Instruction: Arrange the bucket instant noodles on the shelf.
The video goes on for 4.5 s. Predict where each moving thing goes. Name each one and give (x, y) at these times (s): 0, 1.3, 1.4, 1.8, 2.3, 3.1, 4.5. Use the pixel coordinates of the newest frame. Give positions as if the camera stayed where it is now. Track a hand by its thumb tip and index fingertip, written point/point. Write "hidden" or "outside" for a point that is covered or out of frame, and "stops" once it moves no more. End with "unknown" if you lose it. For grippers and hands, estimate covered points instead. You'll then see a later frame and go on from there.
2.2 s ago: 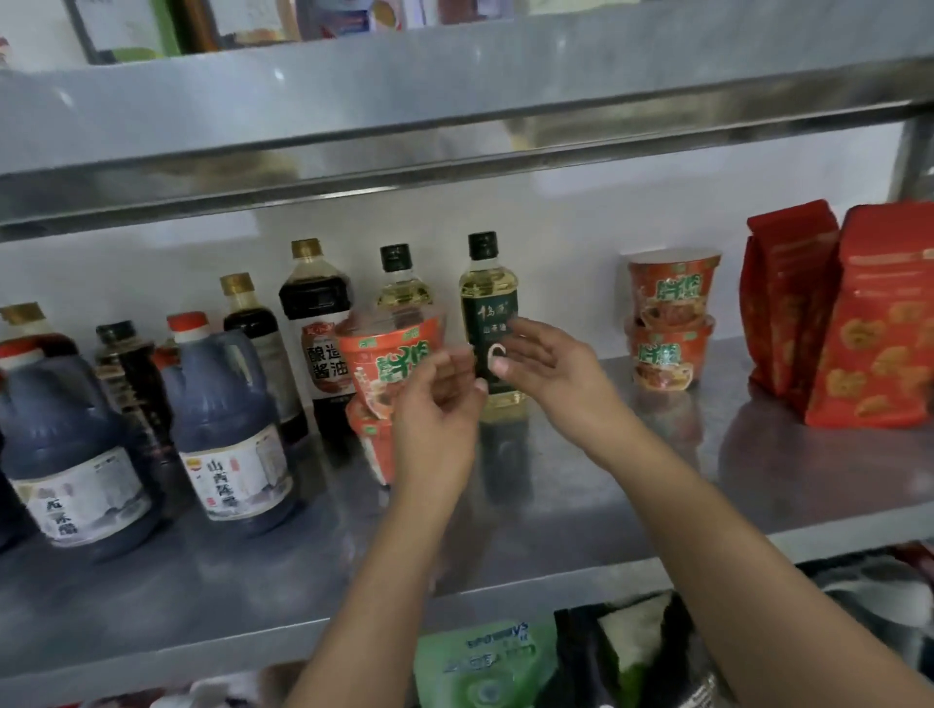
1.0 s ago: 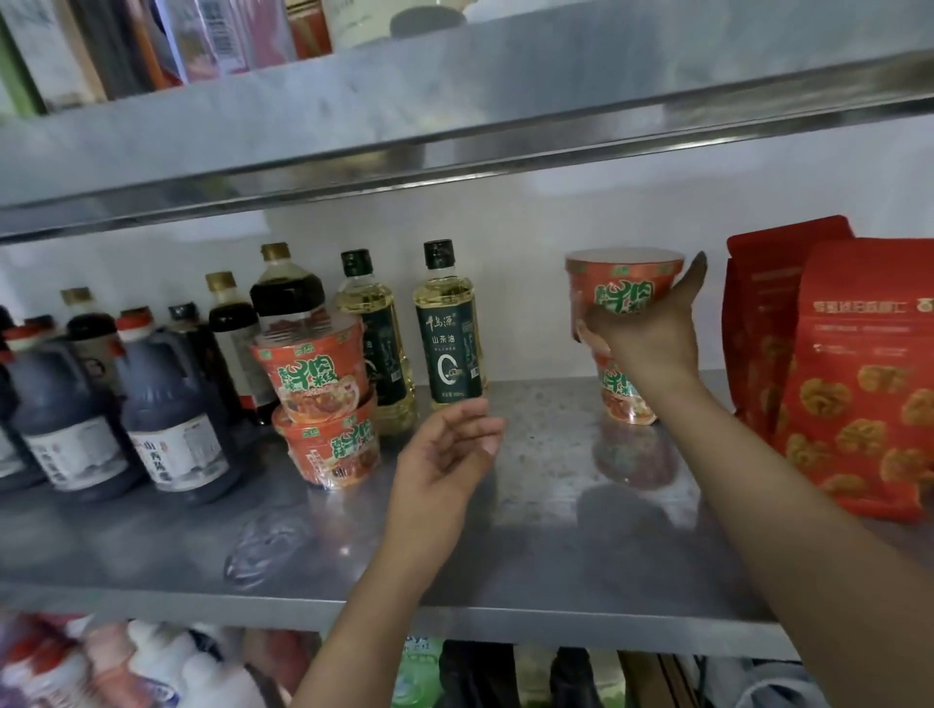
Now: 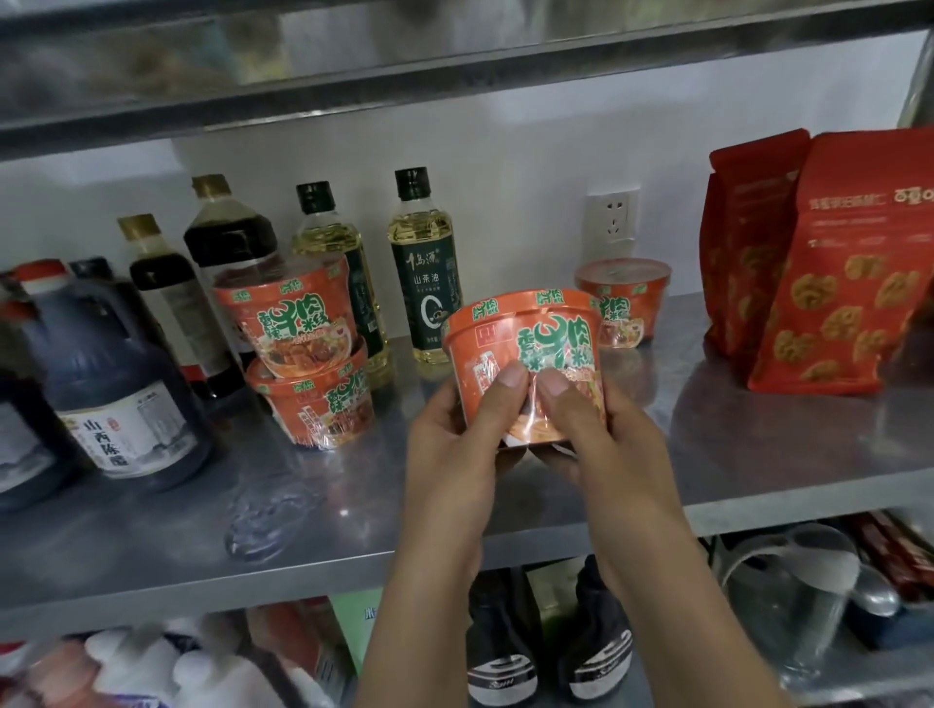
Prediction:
orange instant noodle bucket: (525, 368) (639, 330) (642, 323) (622, 307) (631, 345) (569, 354) (549, 341)
left hand: (527, 383)/(541, 392) (610, 344)/(617, 343) (616, 334)/(612, 337) (594, 310)/(605, 323) (581, 326)/(652, 361) (536, 344)/(621, 368) (623, 356)/(553, 345)
right hand: (526, 365)/(526, 351) (626, 365)/(634, 327) (631, 361)/(646, 322) (617, 398)/(679, 275) (630, 323)/(664, 277) (573, 387)/(605, 300) (556, 414)/(616, 291)

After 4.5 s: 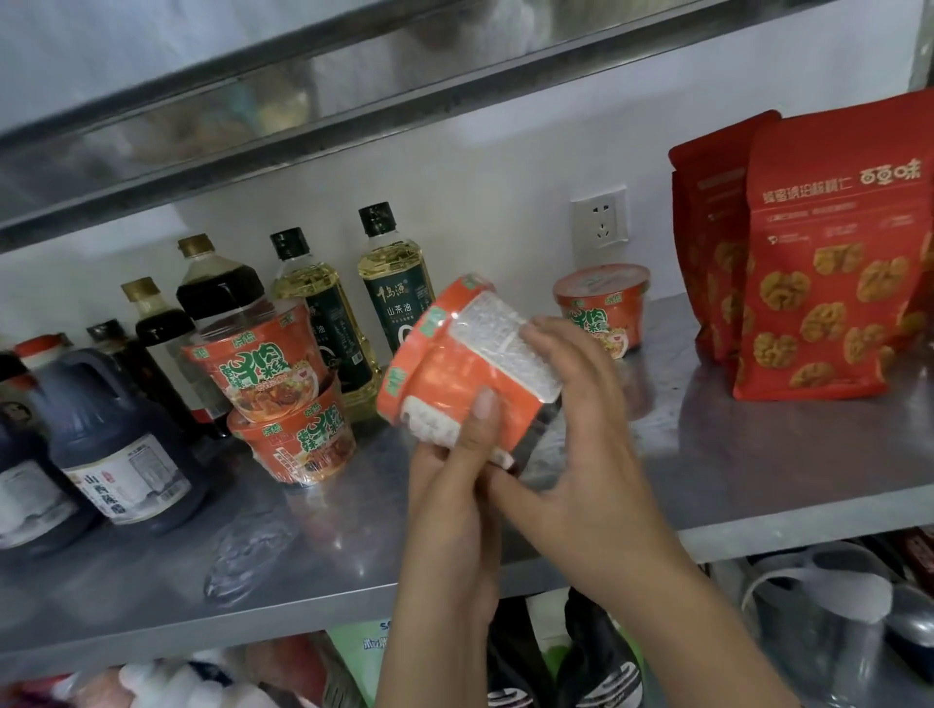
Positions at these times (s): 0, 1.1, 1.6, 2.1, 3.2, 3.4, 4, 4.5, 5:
orange instant noodle bucket: (471, 377) (442, 363) (405, 400) (397, 401) stops
orange instant noodle bucket: (603, 308) (603, 308) (603, 308) (597, 304) (548, 295) (554, 292) (567, 264) (553, 268) (557, 274)
left hand: (510, 398)/(492, 375) (495, 454)/(387, 352) (411, 411)/(373, 375) (483, 365)/(469, 337) (520, 292)/(523, 295) (525, 292)/(524, 289) (505, 293)/(532, 284) (514, 302)/(508, 275) (490, 292)/(498, 273)
right hand: (469, 455)/(519, 325) (480, 440)/(497, 356) (427, 417)/(413, 386) (525, 314)/(556, 296) (549, 284)/(542, 276) (527, 292)/(548, 263) (586, 273)/(577, 268) (564, 284)/(561, 256) (576, 272)/(569, 246)

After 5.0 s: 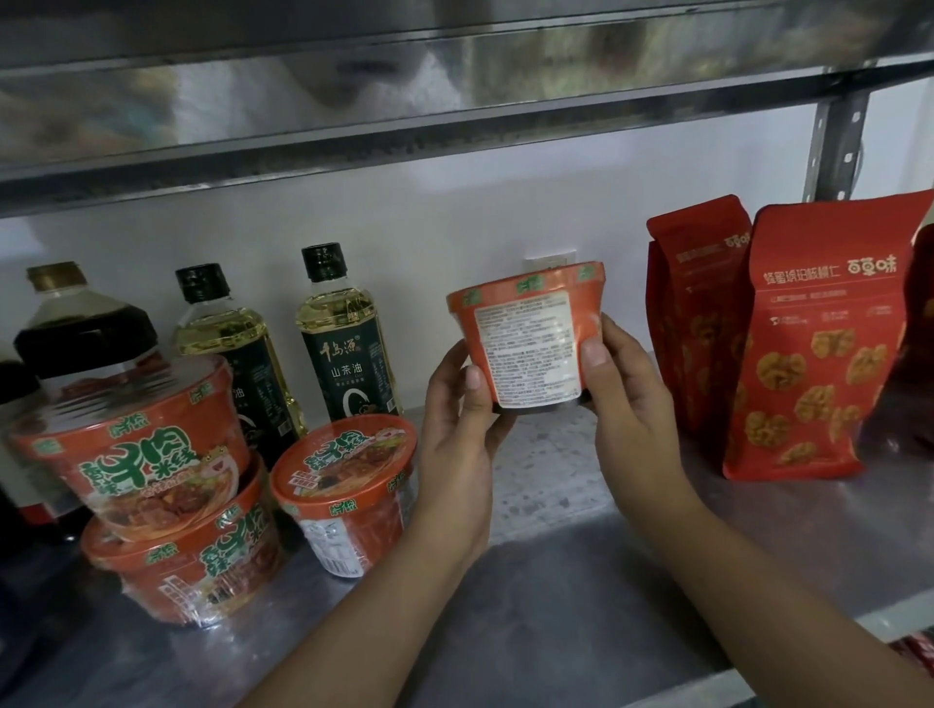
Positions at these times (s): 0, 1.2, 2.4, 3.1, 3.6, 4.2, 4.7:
orange instant noodle bucket: (528, 336) (527, 325) (526, 317) (510, 338) (546, 362) (543, 349) (329, 409)
left hand: (485, 362)/(482, 336) (500, 373)/(505, 339) (535, 408)/(481, 345) (502, 396)/(448, 335) (482, 377)/(481, 334) (525, 388)/(479, 322) (300, 497)/(300, 414)
right hand: (587, 344)/(566, 311) (591, 340)/(589, 306) (523, 382)/(574, 298) (503, 413)/(555, 319) (610, 337)/(543, 377) (602, 317)/(533, 347) (313, 451)/(384, 350)

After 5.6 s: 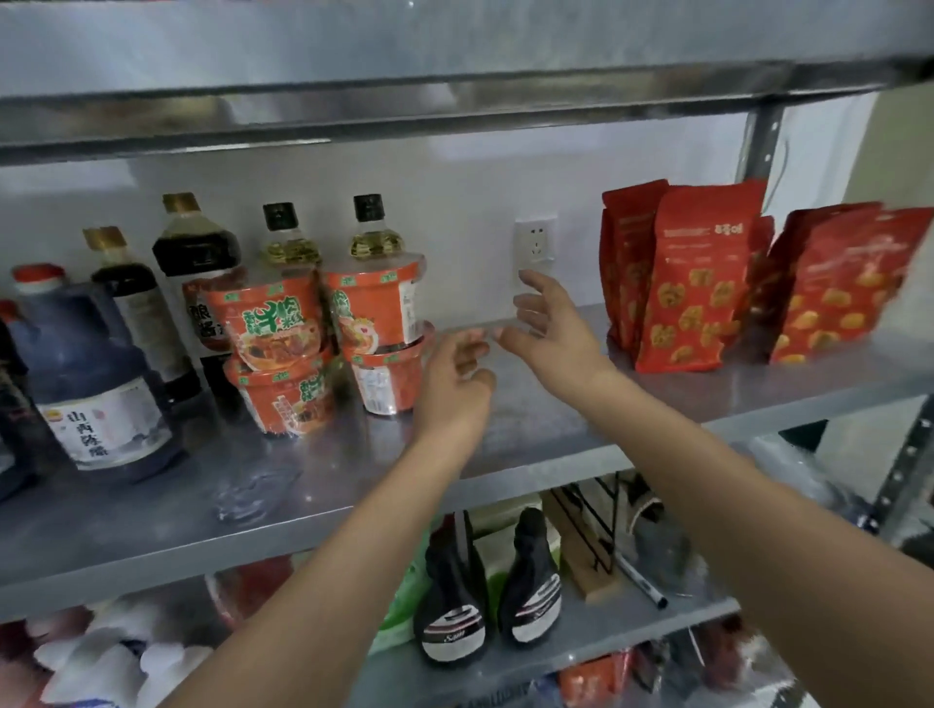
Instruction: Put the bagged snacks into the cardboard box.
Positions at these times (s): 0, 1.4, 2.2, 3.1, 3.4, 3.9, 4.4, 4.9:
red walnut snack bag: (696, 277) (598, 266) (525, 321) (531, 295) (535, 296) (520, 302) stops
left hand: (476, 378)/(487, 338) (594, 301)/(585, 282) (529, 312)/(517, 307) (531, 286)/(516, 286) (557, 298)/(503, 285) (527, 292)/(503, 292) (518, 274)/(526, 299) (548, 316)/(532, 302)
right hand: (496, 330)/(517, 274) (624, 290)/(620, 263) (534, 326)/(536, 310) (541, 348)/(539, 332) (533, 352)/(550, 338) (529, 360)/(540, 313) (584, 339)/(546, 346) (561, 346)/(548, 344)

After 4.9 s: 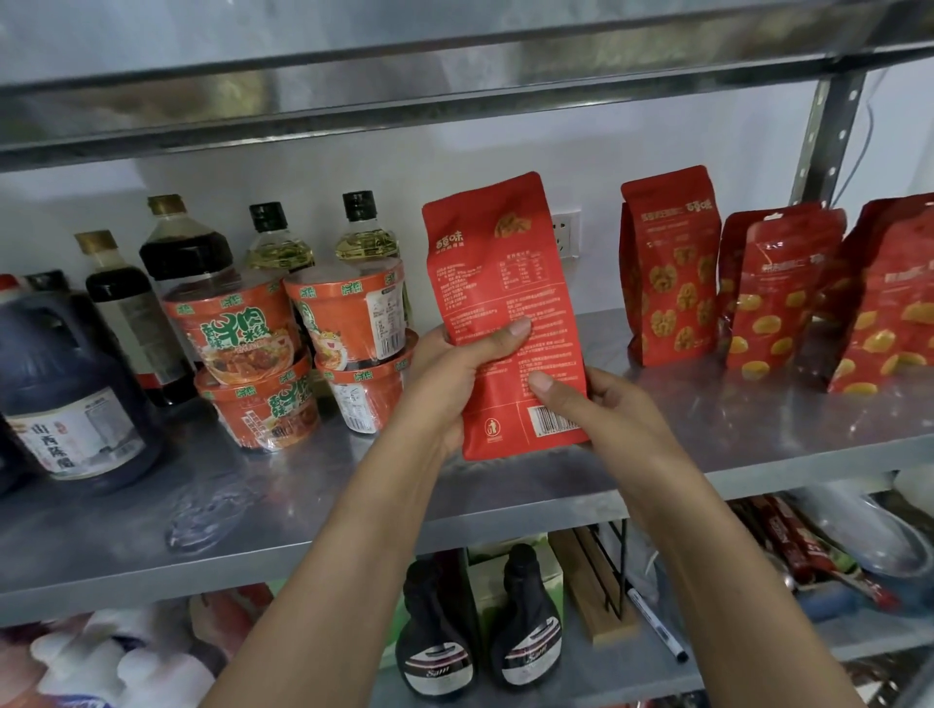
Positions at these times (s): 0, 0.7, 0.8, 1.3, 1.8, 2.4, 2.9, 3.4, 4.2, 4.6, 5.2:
red walnut snack bag: (506, 317) (546, 334) (545, 331) (592, 321) outside outside outside outside outside outside hidden
left hand: (530, 337)/(516, 318) (550, 393)/(515, 321) (550, 396)/(518, 328) (588, 402)/(576, 338) outside outside outside outside outside outside outside
right hand: (536, 378)/(529, 370) (572, 177)/(548, 225) (566, 180)/(553, 232) (635, 159)/(620, 231) outside outside outside outside outside outside outside

